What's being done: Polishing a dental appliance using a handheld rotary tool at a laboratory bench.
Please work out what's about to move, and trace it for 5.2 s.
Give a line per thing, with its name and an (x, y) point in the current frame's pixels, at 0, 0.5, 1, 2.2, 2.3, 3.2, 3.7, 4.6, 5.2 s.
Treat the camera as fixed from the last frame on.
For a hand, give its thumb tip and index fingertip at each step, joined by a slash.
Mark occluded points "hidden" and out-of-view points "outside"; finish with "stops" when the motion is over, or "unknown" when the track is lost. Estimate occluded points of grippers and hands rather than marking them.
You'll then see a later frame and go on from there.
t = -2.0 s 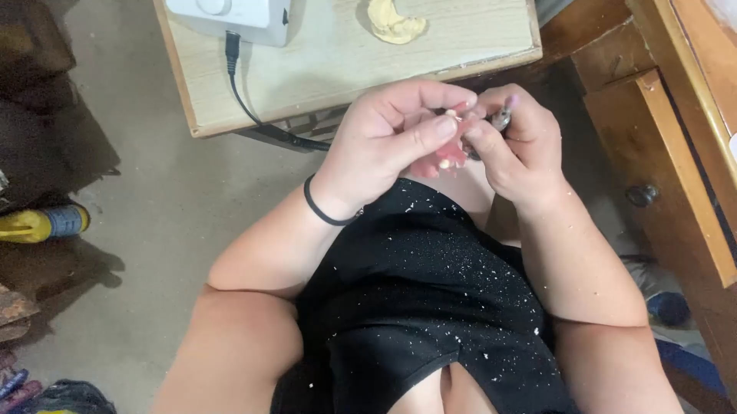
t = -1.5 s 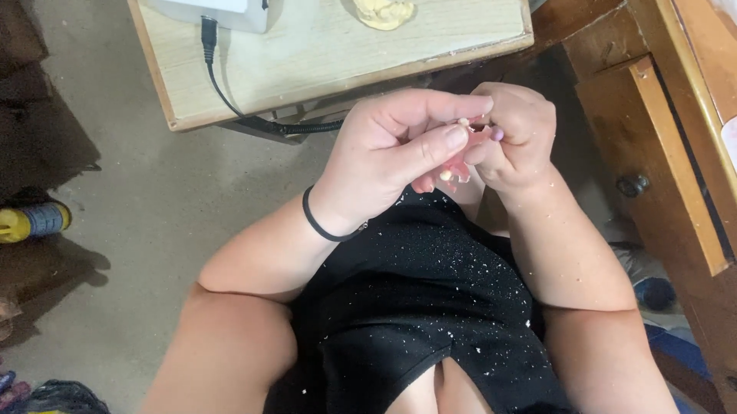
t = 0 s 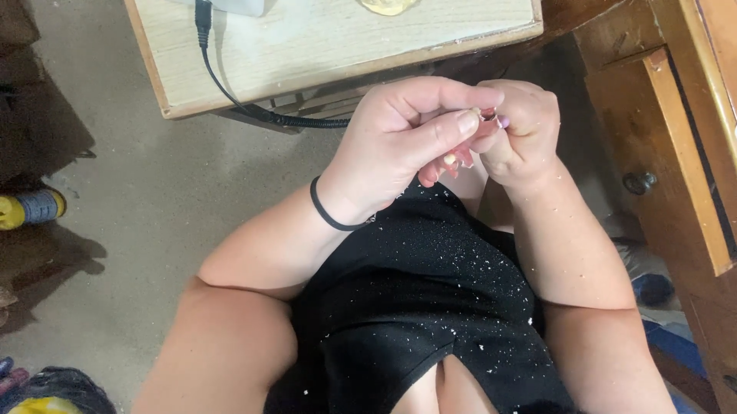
pink partial denture: (470, 141) (476, 133) (476, 131) (477, 134) (476, 134) (490, 141) (494, 142) (494, 138) (490, 136)
corded rotary handpiece with purple bur: (494, 122) (499, 124) (496, 126) (499, 122) (499, 122) (513, 125) (513, 127) (509, 128) (503, 129)
left hand: (474, 117)/(496, 99) (478, 111)/(499, 92) (478, 108)/(499, 90) (479, 109)/(500, 96) (477, 108)/(499, 93) (486, 122)/(497, 115) (492, 121)/(499, 117) (492, 118)/(499, 114) (486, 117)/(492, 113)
right hand: (482, 134)/(484, 135) (490, 124)/(470, 146) (491, 119)/(470, 146) (486, 131)/(490, 130) (487, 130)/(481, 135) (510, 112)/(490, 135) (485, 115)/(487, 152) (501, 126)/(490, 166) (495, 134)/(474, 164)

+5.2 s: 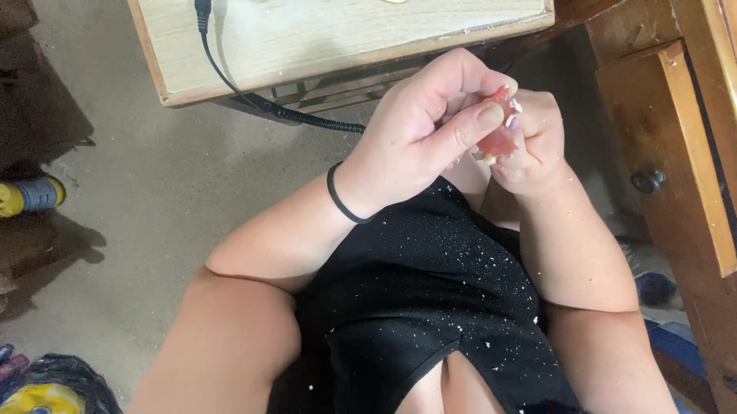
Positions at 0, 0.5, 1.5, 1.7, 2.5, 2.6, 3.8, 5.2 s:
pink partial denture: (500, 130) (501, 138) (505, 132) (504, 131) (484, 125) (483, 125) (487, 124) (490, 143)
corded rotary handpiece with purple bur: (511, 123) (519, 127) (519, 125) (517, 123) (503, 114) (508, 112) (501, 129) (497, 142)
left hand: (496, 109)/(502, 105) (505, 120)/(506, 112) (509, 113)/(510, 108) (505, 110)/(507, 105) (485, 105)/(487, 97) (486, 105)/(485, 100) (486, 100)/(512, 84) (491, 118)/(520, 91)
right hand: (504, 127)/(480, 159) (508, 119)/(490, 161) (513, 118)/(496, 155) (510, 119)/(491, 159) (488, 107)/(482, 136) (487, 113)/(492, 126) (486, 133)/(461, 155) (482, 144)/(476, 171)

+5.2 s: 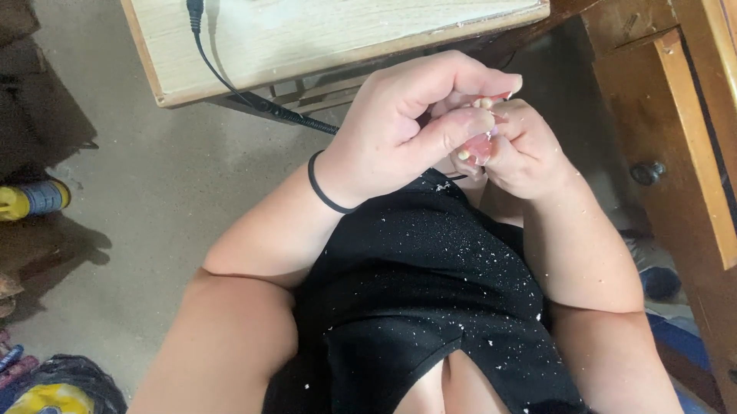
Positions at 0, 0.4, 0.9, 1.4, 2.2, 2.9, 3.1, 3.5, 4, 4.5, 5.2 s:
right hand: (475, 137)/(471, 165) (469, 138)/(475, 171) (467, 142)/(484, 169) (470, 139)/(464, 159) (473, 138)/(463, 146) (498, 138)/(478, 165) (494, 140)/(477, 166) (486, 141)/(477, 175) (473, 141)/(485, 169) (478, 136)/(472, 145) (468, 140)/(480, 167)

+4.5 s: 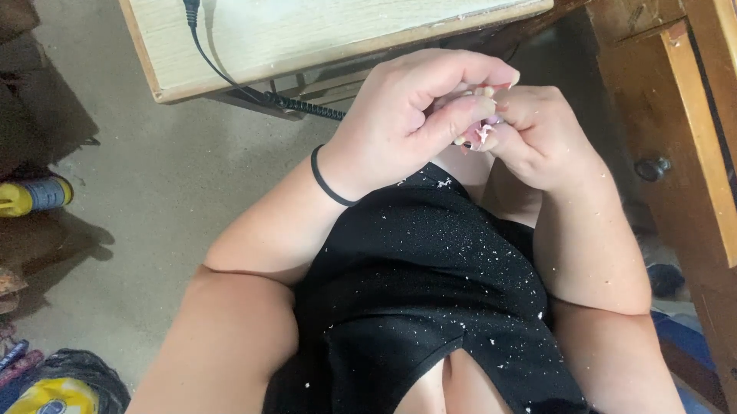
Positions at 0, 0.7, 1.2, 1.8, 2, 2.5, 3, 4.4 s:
left hand: (486, 100)/(508, 77) (473, 95)/(504, 76) (474, 95)/(499, 75) (477, 87)/(498, 67) (472, 90)/(500, 72) (481, 93)/(509, 77) (477, 88)/(506, 71) (486, 90)/(509, 74)
right hand: (479, 132)/(473, 141) (469, 136)/(481, 164) (472, 135)/(476, 152) (477, 138)/(490, 147) (475, 143)/(487, 146) (468, 125)/(480, 141) (471, 131)/(487, 150) (475, 140)/(471, 136)

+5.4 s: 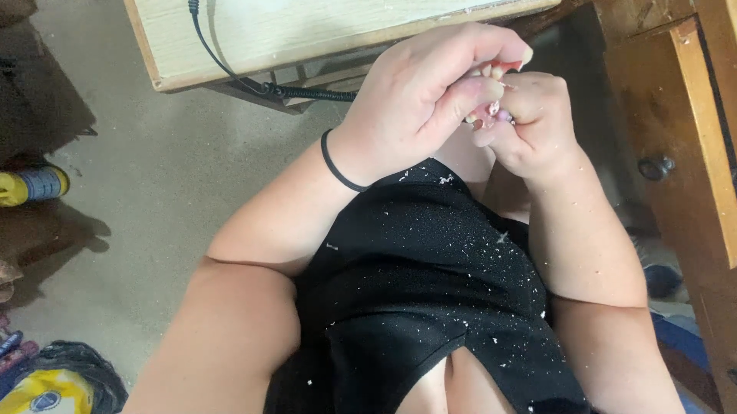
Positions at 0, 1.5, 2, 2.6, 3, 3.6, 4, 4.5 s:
pink partial denture: (488, 103) (504, 90) (504, 90) (501, 113) (502, 115) (503, 111) (490, 118) (484, 118)
corded rotary handpiece with purple bur: (507, 118) (520, 120) (520, 120) (514, 120) (516, 124) (518, 128) (507, 127) (497, 127)
left hand: (494, 75)/(515, 61) (493, 76)/(506, 51) (496, 74)/(513, 48) (502, 94)/(521, 76) (508, 99)/(525, 78) (503, 88)/(524, 69) (503, 92)/(519, 87) (501, 95)/(513, 96)
right hand: (474, 125)/(485, 132) (503, 112)/(507, 133) (503, 114)/(505, 132) (488, 139)/(497, 137) (493, 148)/(496, 142) (488, 121)/(513, 143) (479, 130)/(476, 141) (470, 137)/(470, 142)

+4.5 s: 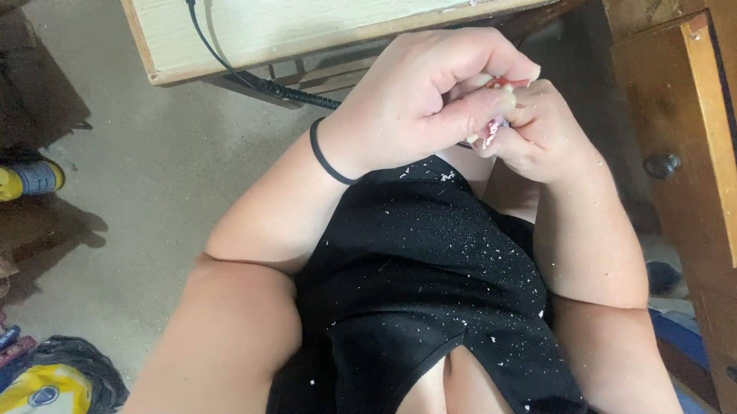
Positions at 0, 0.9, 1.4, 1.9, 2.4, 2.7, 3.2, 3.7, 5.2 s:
pink partial denture: (492, 116) (486, 111) (482, 109) (478, 114) (494, 91) (502, 71) (492, 85) (497, 92) (493, 95)
corded rotary handpiece with purple bur: (502, 124) (498, 116) (498, 110) (489, 119) (553, 113) (578, 104) (535, 113) (527, 120) (530, 104)
left hand: (510, 93)/(522, 94) (504, 81)/(517, 76) (498, 76)/(512, 70) (499, 80)/(508, 78) (499, 65)/(517, 48) (503, 71)/(516, 35) (487, 64)/(503, 11) (493, 72)/(513, 34) (489, 75)/(523, 48)
right hand: (475, 135)/(473, 140) (471, 128)/(465, 130) (469, 118)/(480, 129) (470, 127)/(468, 139) (488, 145)/(510, 94) (515, 78)/(520, 97) (497, 114)/(517, 119) (509, 113)/(513, 120) (494, 101)/(481, 103)

